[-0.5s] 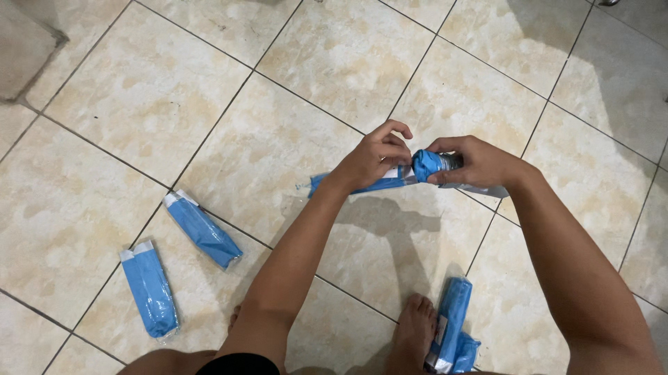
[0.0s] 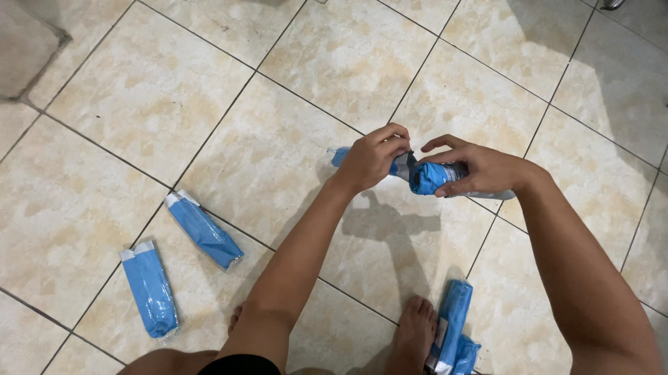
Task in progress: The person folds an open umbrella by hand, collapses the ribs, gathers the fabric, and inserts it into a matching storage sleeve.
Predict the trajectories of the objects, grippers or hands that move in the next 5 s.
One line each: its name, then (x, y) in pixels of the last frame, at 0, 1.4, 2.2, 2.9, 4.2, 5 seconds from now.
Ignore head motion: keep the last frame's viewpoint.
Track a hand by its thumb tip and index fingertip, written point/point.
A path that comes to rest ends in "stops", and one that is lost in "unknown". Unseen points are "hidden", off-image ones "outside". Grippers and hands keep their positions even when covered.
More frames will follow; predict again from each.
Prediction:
folded blue and silver umbrella: (457, 180) (491, 209) (493, 200) (490, 191) (484, 206) (457, 177)
blue umbrella sleeve with white label: (367, 162) (404, 184) (387, 173) (403, 165) (376, 154) (384, 111)
left hand: (405, 155)/(411, 156) (425, 206)/(423, 201) (418, 203)/(417, 198) (415, 197)/(413, 204) (418, 198)/(408, 203) (399, 166)/(385, 180)
right hand: (437, 209)/(417, 175) (460, 212)/(450, 171) (436, 219)/(429, 203) (434, 210)/(421, 190) (429, 208)/(422, 190) (423, 179)/(444, 162)

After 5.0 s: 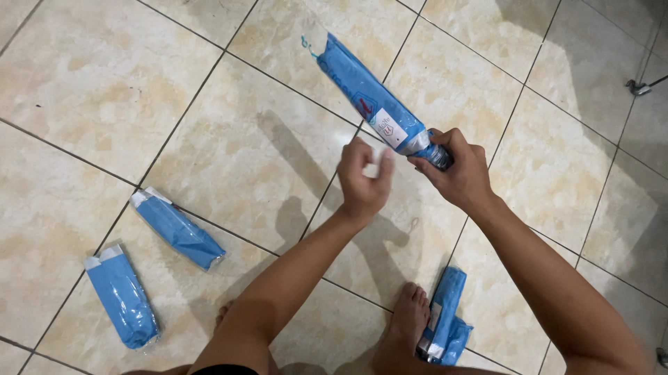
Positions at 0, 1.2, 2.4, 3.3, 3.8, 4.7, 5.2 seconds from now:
folded blue and silver umbrella: (447, 164) (411, 171) (391, 152) (386, 141) (368, 124) (345, 120) (330, 119)
blue umbrella sleeve with white label: (369, 96) (320, 90) (297, 98) (293, 90) (337, 91) (334, 113) (323, 117)
left hand: (390, 156)/(376, 171) (393, 128)/(375, 115) (374, 115)/(357, 106) (377, 114)/(356, 103) (415, 139)/(398, 125) (327, 129)/(339, 87) (343, 111)/(345, 110)
right hand: (412, 167)/(432, 149) (380, 174)/(404, 138) (405, 199)/(415, 160) (408, 179)/(413, 151) (407, 151)/(401, 148) (420, 150)/(408, 160) (397, 157)/(396, 140)

